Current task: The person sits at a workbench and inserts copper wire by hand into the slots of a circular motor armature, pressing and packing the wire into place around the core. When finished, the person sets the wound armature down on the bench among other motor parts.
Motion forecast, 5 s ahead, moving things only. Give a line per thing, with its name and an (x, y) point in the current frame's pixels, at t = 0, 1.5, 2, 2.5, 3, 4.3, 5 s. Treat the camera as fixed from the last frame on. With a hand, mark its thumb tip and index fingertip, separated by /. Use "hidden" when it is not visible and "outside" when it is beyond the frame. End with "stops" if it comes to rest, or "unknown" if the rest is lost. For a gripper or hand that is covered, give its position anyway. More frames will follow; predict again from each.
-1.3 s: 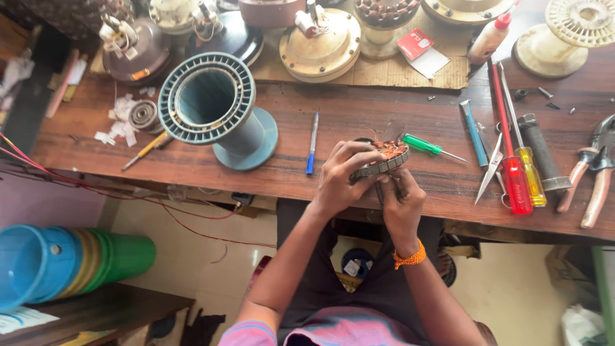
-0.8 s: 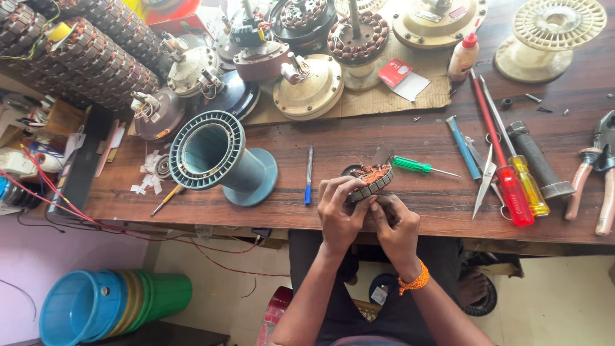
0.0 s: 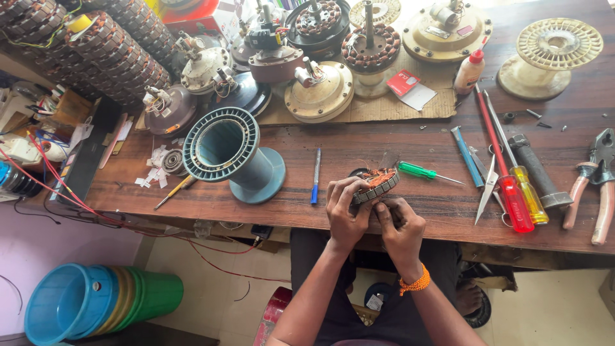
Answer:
circular motor armature with copper windings: (376, 185) (381, 192) (388, 189) (382, 190) (374, 191) (382, 190) (376, 188)
left hand: (375, 196)/(367, 183) (382, 208)/(375, 188) (391, 204)/(386, 185) (380, 205)/(374, 184) (378, 198)/(374, 178) (385, 207)/(380, 186) (383, 191)/(377, 171)
right hand: (379, 204)/(382, 207) (397, 215)/(398, 217) (421, 199)/(428, 204) (407, 196)/(411, 191) (382, 172)/(392, 169) (399, 216)/(403, 215) (387, 173)/(391, 170)

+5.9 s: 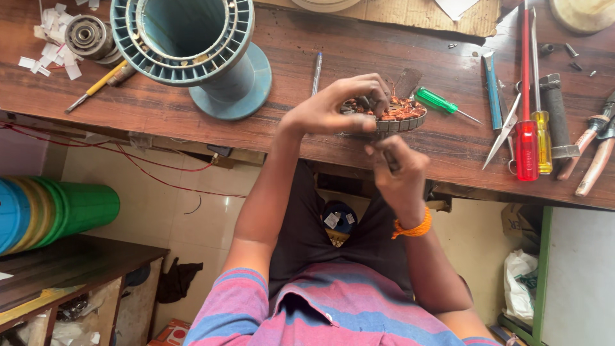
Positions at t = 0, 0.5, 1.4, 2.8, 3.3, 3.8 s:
left hand: (376, 129)/(379, 111) (389, 135)/(376, 114) (377, 115)/(381, 107) (399, 112)/(396, 83) (375, 116)/(379, 112) (393, 134)/(383, 108)
right hand: (371, 147)/(377, 152) (418, 138)/(421, 135) (381, 116)/(395, 109) (392, 88)/(402, 85) (378, 127)/(389, 125) (400, 142)/(401, 143)

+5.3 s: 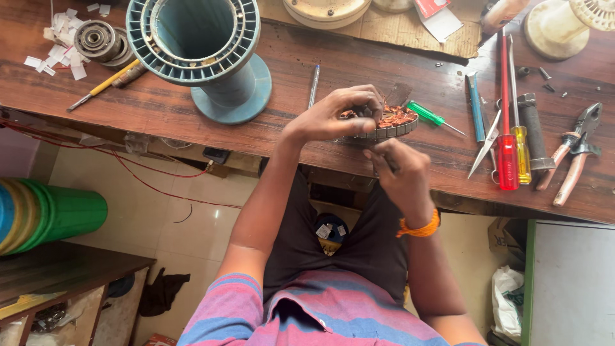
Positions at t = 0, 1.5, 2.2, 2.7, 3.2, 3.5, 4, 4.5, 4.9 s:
circular motor armature with copper windings: (381, 123) (371, 132) (379, 124) (386, 125) (385, 124) (380, 124) (375, 125) (381, 121) (386, 122)
left hand: (375, 132)/(377, 118) (383, 139)/(375, 119) (372, 129)/(370, 120) (389, 146)/(388, 116) (388, 137)/(392, 115) (391, 135)/(389, 104) (374, 124)/(379, 117) (378, 142)/(384, 111) (385, 138)/(387, 117)
right hand: (368, 152)/(377, 153) (381, 112)/(385, 105) (372, 147)/(382, 143) (384, 158)/(382, 156) (408, 131)/(415, 129) (390, 99)/(395, 96) (386, 109)/(393, 107) (377, 154)/(379, 152) (419, 134)/(425, 133)

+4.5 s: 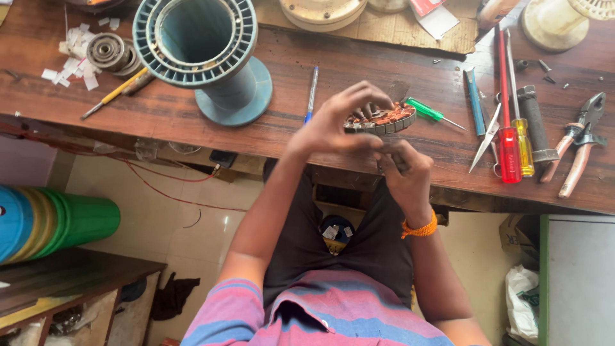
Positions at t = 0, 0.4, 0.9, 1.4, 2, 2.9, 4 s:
circular motor armature with copper windings: (381, 119) (385, 120) (381, 123) (386, 121) (384, 122) (375, 121) (361, 123)
left hand: (378, 140)/(383, 110) (385, 136)/(386, 115) (386, 137)/(385, 114) (388, 138)/(386, 115) (388, 138)/(385, 117) (376, 124)/(377, 117) (353, 144)/(354, 112)
right hand: (379, 152)/(381, 151) (419, 131)/(425, 130) (398, 106)/(402, 101) (415, 138)/(418, 134) (402, 127)/(409, 125) (379, 130)/(393, 126) (368, 143)/(372, 141)

